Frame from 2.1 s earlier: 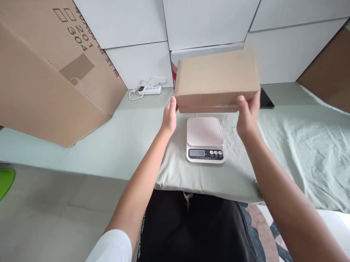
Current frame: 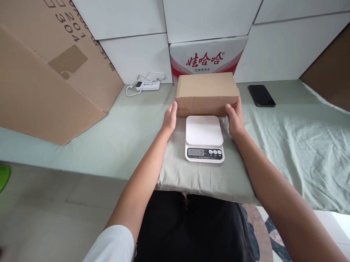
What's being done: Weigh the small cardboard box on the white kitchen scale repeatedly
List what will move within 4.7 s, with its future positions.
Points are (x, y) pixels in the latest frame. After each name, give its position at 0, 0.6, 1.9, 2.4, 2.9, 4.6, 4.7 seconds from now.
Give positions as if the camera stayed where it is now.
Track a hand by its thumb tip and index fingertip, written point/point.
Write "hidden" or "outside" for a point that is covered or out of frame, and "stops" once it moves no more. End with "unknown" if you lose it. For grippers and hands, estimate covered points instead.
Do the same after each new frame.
small brown cardboard box: (207, 94) (214, 112) (213, 114) (213, 113) (212, 84) (212, 89) (215, 83)
left hand: (174, 100)/(184, 99) (165, 136)/(181, 124) (146, 131)/(157, 115) (160, 131)/(174, 118) (172, 96)/(180, 92) (179, 100)/(183, 95) (180, 103)/(185, 92)
right hand: (227, 106)/(228, 89) (236, 137)/(257, 106) (258, 129)/(273, 105) (243, 133)/(251, 105) (232, 100)/(251, 70) (227, 107)/(240, 82) (231, 107)/(250, 75)

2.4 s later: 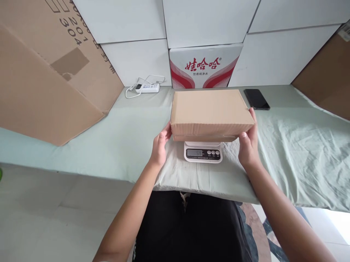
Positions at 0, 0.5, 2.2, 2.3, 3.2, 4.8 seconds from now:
small brown cardboard box: (211, 115) (209, 87) (209, 93) (212, 87) (209, 110) (207, 100)
left hand: (160, 132)/(173, 120) (172, 98)/(179, 94) (178, 103)/(181, 98) (179, 105)/(184, 95) (163, 129)/(167, 112) (162, 101)/(170, 98)
right hand: (239, 134)/(246, 108) (228, 103)/(246, 75) (223, 109)/(235, 86) (227, 110)/(244, 80) (236, 131)/(251, 102) (249, 100)/(254, 91)

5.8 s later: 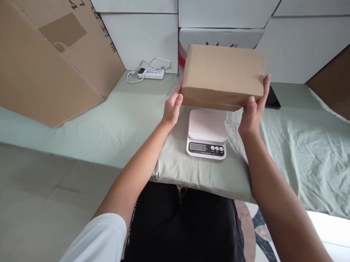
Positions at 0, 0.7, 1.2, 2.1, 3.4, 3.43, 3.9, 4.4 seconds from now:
small brown cardboard box: (223, 76) (231, 105) (226, 108) (225, 108) (217, 91) (217, 91) (217, 91) (221, 86)
left hand: (182, 92)/(191, 82) (173, 126)/(186, 109) (160, 116)/(173, 102) (170, 116)/(182, 107) (177, 89)/(180, 87) (174, 88)/(177, 86) (180, 91)/(186, 91) (184, 91)/(192, 93)
right hand: (244, 100)/(260, 69) (253, 136)/(282, 101) unknown

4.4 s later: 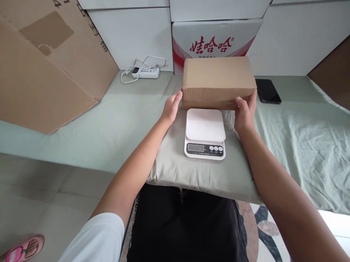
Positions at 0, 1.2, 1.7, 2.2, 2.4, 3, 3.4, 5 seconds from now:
small brown cardboard box: (218, 83) (217, 106) (218, 106) (228, 50) (212, 79) (210, 88) (210, 88) (218, 107)
left hand: (179, 90)/(188, 92) (167, 123)/(180, 115) (155, 120)/(173, 105) (162, 71)/(182, 73) (170, 84)/(184, 84) (160, 84)/(171, 82) (173, 88)/(187, 93) (166, 123)/(180, 111)

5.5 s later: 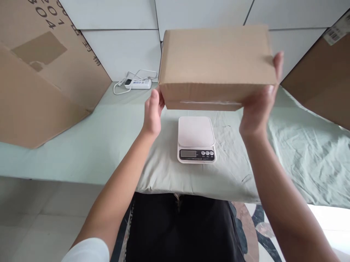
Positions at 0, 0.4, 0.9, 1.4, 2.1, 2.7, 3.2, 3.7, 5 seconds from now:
small brown cardboard box: (215, 67) (198, 96) (197, 98) (198, 97) (207, 84) (205, 114) (206, 115) (211, 72) (199, 98)
left hand: (150, 89)/(173, 86) (165, 99)/(177, 99) (133, 92)/(148, 91) unknown
right hand: (264, 96)/(274, 55) (222, 101)/(223, 86) (257, 98)/(257, 88) (218, 106)/(220, 93) (232, 108)/(245, 74) (228, 136)/(241, 107) (233, 135)/(244, 108) (241, 96)/(257, 62) (219, 105)/(231, 90)

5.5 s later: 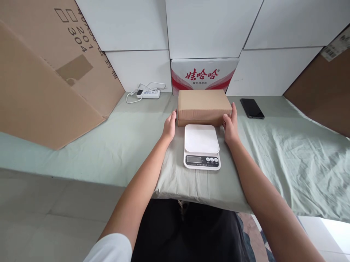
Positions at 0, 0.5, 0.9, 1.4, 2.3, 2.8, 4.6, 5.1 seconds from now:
small brown cardboard box: (203, 108) (204, 105) (213, 100) (211, 123) (212, 124) (220, 88) (205, 105) (210, 120)
right hand: (221, 116)/(230, 103) (221, 116)/(228, 100) (237, 126)/(255, 93) (230, 144)/(247, 119) (234, 142)/(250, 118) unknown

